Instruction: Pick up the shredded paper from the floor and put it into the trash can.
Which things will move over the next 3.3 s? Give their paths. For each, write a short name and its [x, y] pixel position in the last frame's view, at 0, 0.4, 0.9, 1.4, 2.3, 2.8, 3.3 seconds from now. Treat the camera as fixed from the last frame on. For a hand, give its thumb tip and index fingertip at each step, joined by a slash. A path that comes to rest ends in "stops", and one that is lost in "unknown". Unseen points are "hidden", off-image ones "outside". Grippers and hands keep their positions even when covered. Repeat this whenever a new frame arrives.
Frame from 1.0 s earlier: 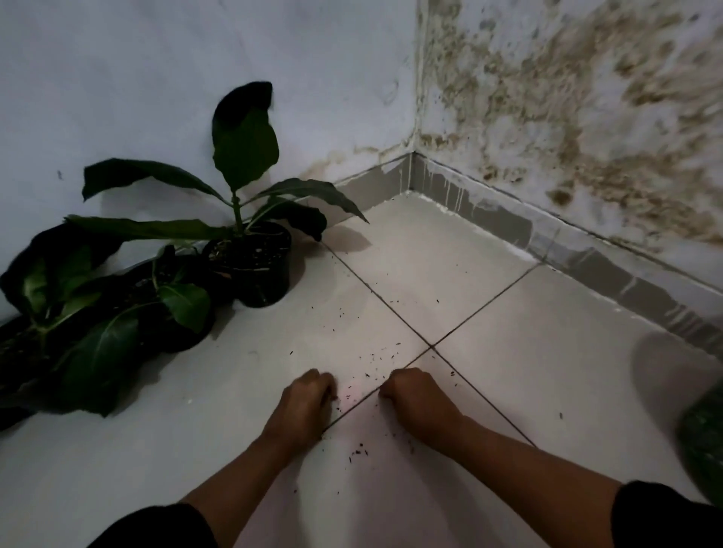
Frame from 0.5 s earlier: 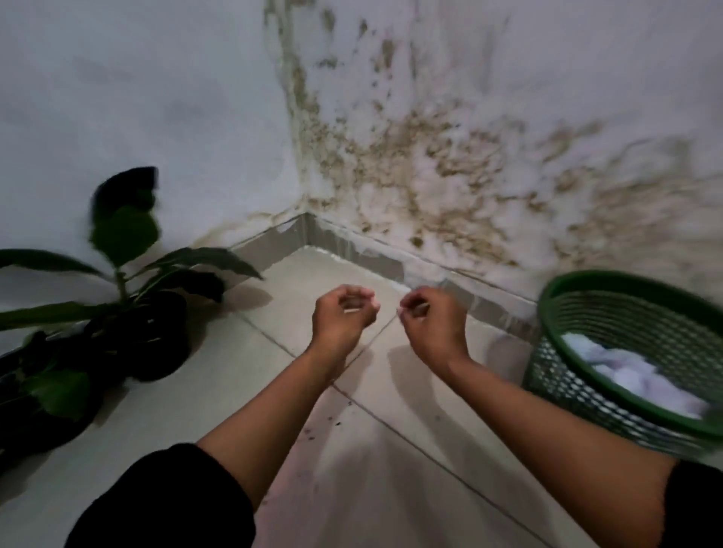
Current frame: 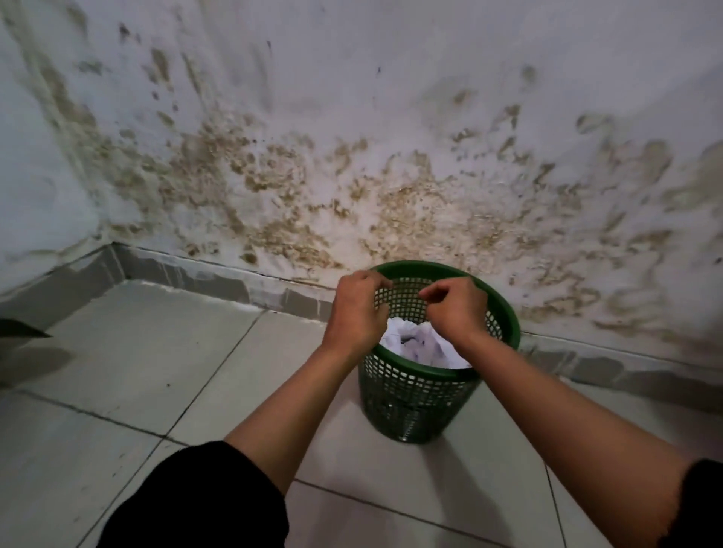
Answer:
green mesh trash basket: [427, 353] [397, 349] [182, 320] [90, 293] [82, 278] stops
white paper scrap: hidden hidden [324, 404] [319, 394] [313, 384] [232, 332] [105, 251]
left hand: [385, 301]/[388, 281] [323, 322]/[328, 328] [118, 330]/[123, 345] [27, 363]/[31, 365] [250, 392]/[244, 389] [245, 406]/[237, 396] [93, 385]/[63, 375]
right hand: [430, 301]/[419, 296] [376, 306]/[367, 303] [227, 308]/[261, 309] [103, 261]/[113, 281] [296, 396]/[312, 370] [291, 403]/[286, 390] [112, 261]/[112, 258]

